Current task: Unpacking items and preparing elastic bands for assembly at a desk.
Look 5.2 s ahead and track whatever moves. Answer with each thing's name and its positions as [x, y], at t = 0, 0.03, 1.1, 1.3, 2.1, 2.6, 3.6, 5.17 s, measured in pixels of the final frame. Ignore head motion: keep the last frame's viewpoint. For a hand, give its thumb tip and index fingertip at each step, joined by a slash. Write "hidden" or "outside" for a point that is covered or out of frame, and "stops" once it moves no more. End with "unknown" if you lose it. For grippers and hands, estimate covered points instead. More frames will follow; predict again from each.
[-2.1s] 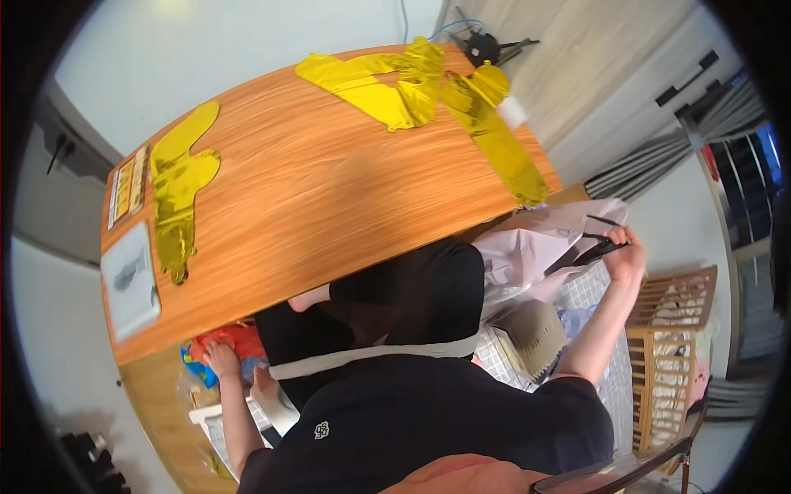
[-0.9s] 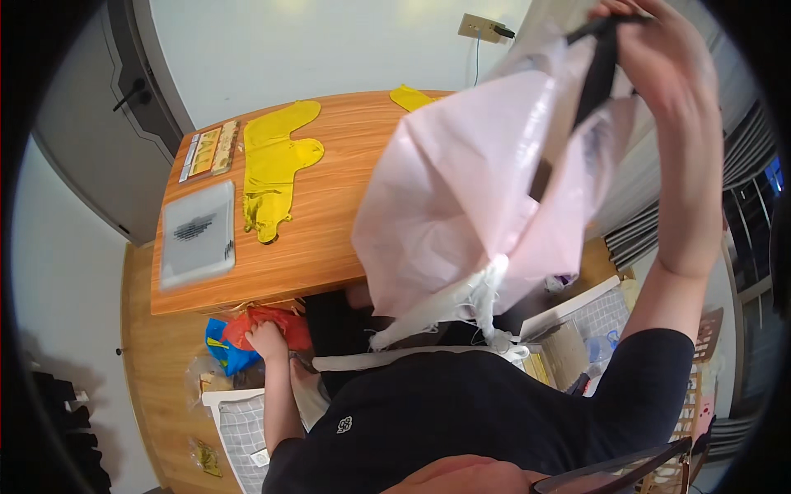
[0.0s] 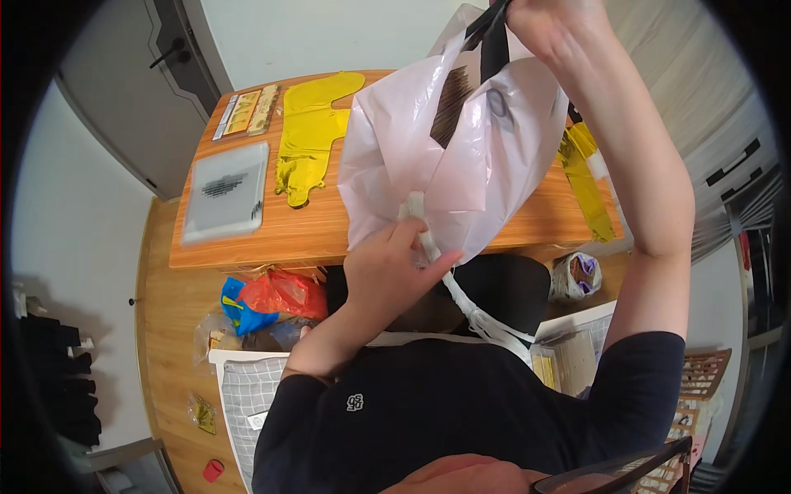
pale pink plastic bag with black handles: [447, 154] [447, 153] [435, 158] [450, 135] [472, 144] [469, 147] [461, 138] [461, 138]
stack of packaged gold foil balloons: [575, 361] [575, 361] [575, 361] [575, 361] [575, 361] [584, 359] [609, 308] [718, 129]
white cloth strip: [451, 284] [451, 284] [488, 332] [398, 327] stops
left hand: [448, 257]/[426, 239] [449, 249]/[424, 234] [484, 322]/[492, 306] [489, 252]/[481, 214] [385, 247]/[378, 208] [349, 226]/[339, 186] [556, 329]/[553, 250] [444, 25]/[445, 32]
right hand: outside outside [581, 40]/[544, 35] [634, 169]/[604, 165] [578, 326]/[594, 316] [546, 373]/[565, 365] [620, 313]/[615, 306] [742, 169]/[743, 155]

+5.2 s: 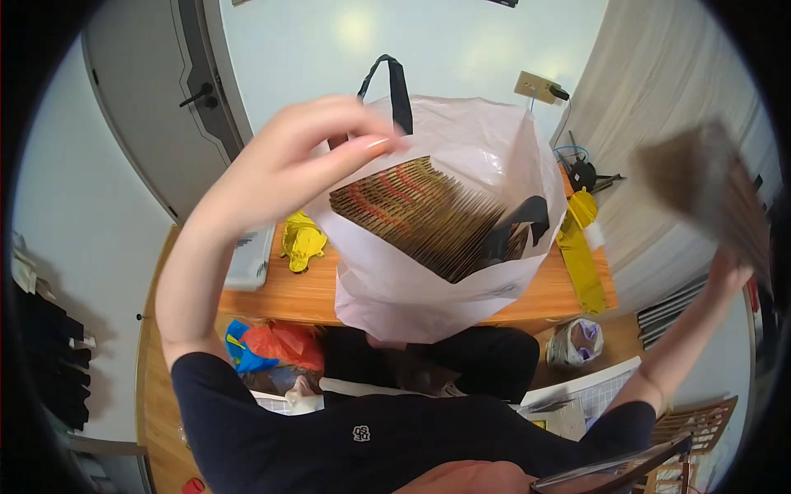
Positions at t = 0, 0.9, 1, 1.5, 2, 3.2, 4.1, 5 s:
pale pink plastic bag with black handles: [433, 228] [426, 248] [425, 250] [434, 251] [426, 244] [405, 248] [394, 231] [407, 232]
stack of packaged gold foil balloons: [707, 185] [537, 230] [542, 234] [499, 174] [439, 238] [401, 234] [399, 239] [413, 243]
left hand: [377, 150]/[388, 149] [426, 270]/[404, 257] [428, 267]/[410, 256] [403, 240]/[406, 237] [408, 247]/[419, 230] [359, 270]/[343, 259] [311, 178]/[331, 147] [326, 177]/[348, 142]
right hand: [735, 222]/[738, 205] [563, 209]/[555, 192] [567, 212]/[557, 196] [538, 171]/[539, 157] [482, 207]/[468, 201] [429, 229]/[419, 213] [422, 238]/[405, 212] [428, 275]/[417, 208]

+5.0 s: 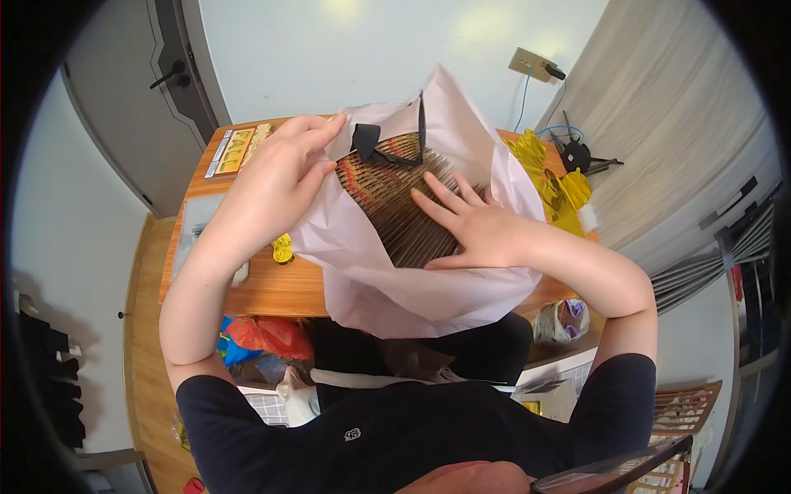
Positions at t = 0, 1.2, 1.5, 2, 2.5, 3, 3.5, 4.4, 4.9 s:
pale pink plastic bag with black handles: [418, 222] [444, 225] [438, 234] [570, 289] [417, 223] [435, 232] [423, 247] [375, 307] [405, 311]
stack of packaged gold foil balloons: hidden [548, 410] [548, 410] [548, 400] [546, 407] [553, 409] [635, 327] [442, 205] [403, 187]
left hand: [323, 159]/[351, 117] [364, 305]/[374, 285] [345, 274]/[304, 197] [549, 360]/[561, 307] [296, 236]/[220, 171] [336, 289]/[344, 276] [338, 349]/[350, 348] [343, 308]/[340, 293] [340, 289]/[324, 266]
right hand: [433, 266]/[420, 192] [603, 323]/[615, 306] [520, 415]/[546, 405] [541, 412]/[579, 399] [522, 424]/[543, 417] [542, 420]/[546, 424] [667, 332]/[667, 321] [493, 180]/[478, 175] [443, 177]/[437, 169]

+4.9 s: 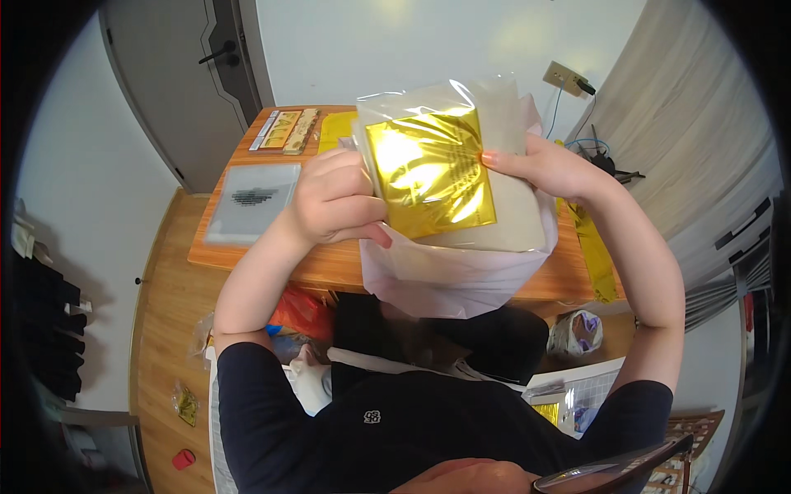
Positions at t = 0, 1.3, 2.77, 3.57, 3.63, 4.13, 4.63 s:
pale pink plastic bag with black handles: [445, 259] [457, 229] [462, 206] [468, 196] [469, 197] [468, 192] [464, 201]
stack of packaged gold foil balloons: [445, 167] [470, 191] [418, 235] [401, 221] [402, 221] [402, 207] [411, 215]
left hand: [389, 234]/[378, 211] [447, 144]/[406, 121] [390, 224]/[372, 193] [374, 206]/[359, 181] [373, 207]/[360, 181] [347, 217]/[340, 185] [362, 231]/[354, 212]
right hand: [483, 155]/[476, 153] [444, 156]/[445, 167] [419, 291]/[384, 257] [409, 273]/[374, 245] [404, 275]/[372, 252] [378, 215]/[350, 223] [421, 250]/[403, 231]

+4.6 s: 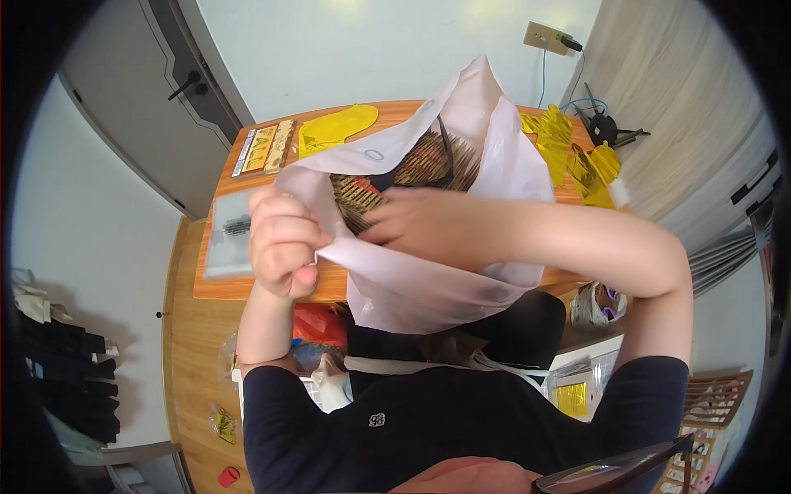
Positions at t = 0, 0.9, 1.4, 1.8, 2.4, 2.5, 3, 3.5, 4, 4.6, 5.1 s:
pale pink plastic bag with black handles: [426, 216] [559, 230] [462, 224] [451, 211] [436, 217] [420, 235] [404, 298] [418, 277] [423, 288] [412, 274] [426, 258]
stack of packaged gold foil balloons: [571, 398] [571, 398] [574, 396] [560, 406] [655, 187] [599, 134] [428, 210] [450, 167] [403, 195] [420, 223] [419, 236]
left hand: [313, 278]/[309, 252] [574, 186]/[556, 133] [352, 144]/[386, 121] [327, 277]/[319, 242] [345, 307]/[341, 309] [341, 308]/[337, 308] [350, 326]/[342, 296] [359, 311]/[375, 268] [361, 325]/[362, 281] [347, 323]/[353, 264] [340, 292]/[318, 264]
right hand: [401, 265]/[380, 247] [587, 385]/[609, 381] [579, 387]/[596, 387] [569, 407]/[575, 407] [712, 227]/[706, 215] [667, 177]/[656, 166] [493, 220]/[487, 190] [512, 185]/[507, 158] [455, 210]/[450, 180] [455, 216]/[455, 201] [412, 235]/[432, 217]

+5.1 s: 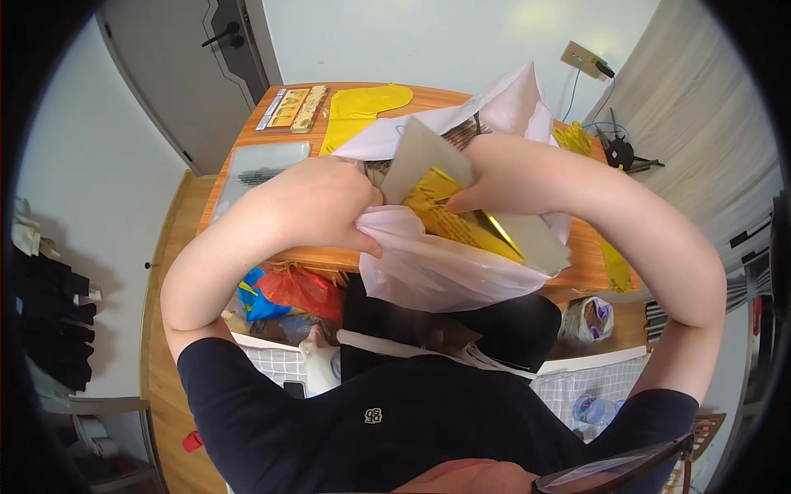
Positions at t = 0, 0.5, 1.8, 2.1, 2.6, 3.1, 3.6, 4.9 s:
pale pink plastic bag with black handles: [463, 228] [461, 205] [462, 205] [467, 204] [472, 198] [479, 201] [471, 207] [608, 206]
stack of packaged gold foil balloons: [463, 204] [406, 201] [428, 228] hidden hidden hidden hidden hidden
left hand: [372, 248]/[353, 217] [361, 256]/[359, 241] [403, 179]/[411, 165] [394, 140]/[394, 131] [457, 76]/[438, 86] [498, 32]/[498, 13] [548, 115]/[515, 116] [344, 226]/[353, 148]
right hand: [457, 202]/[474, 191] [396, 224]/[411, 190] [491, 207]/[488, 181] [569, 216]/[584, 205] [585, 223]/[572, 206] [598, 211]/[583, 196] [563, 82]/[559, 82] unknown

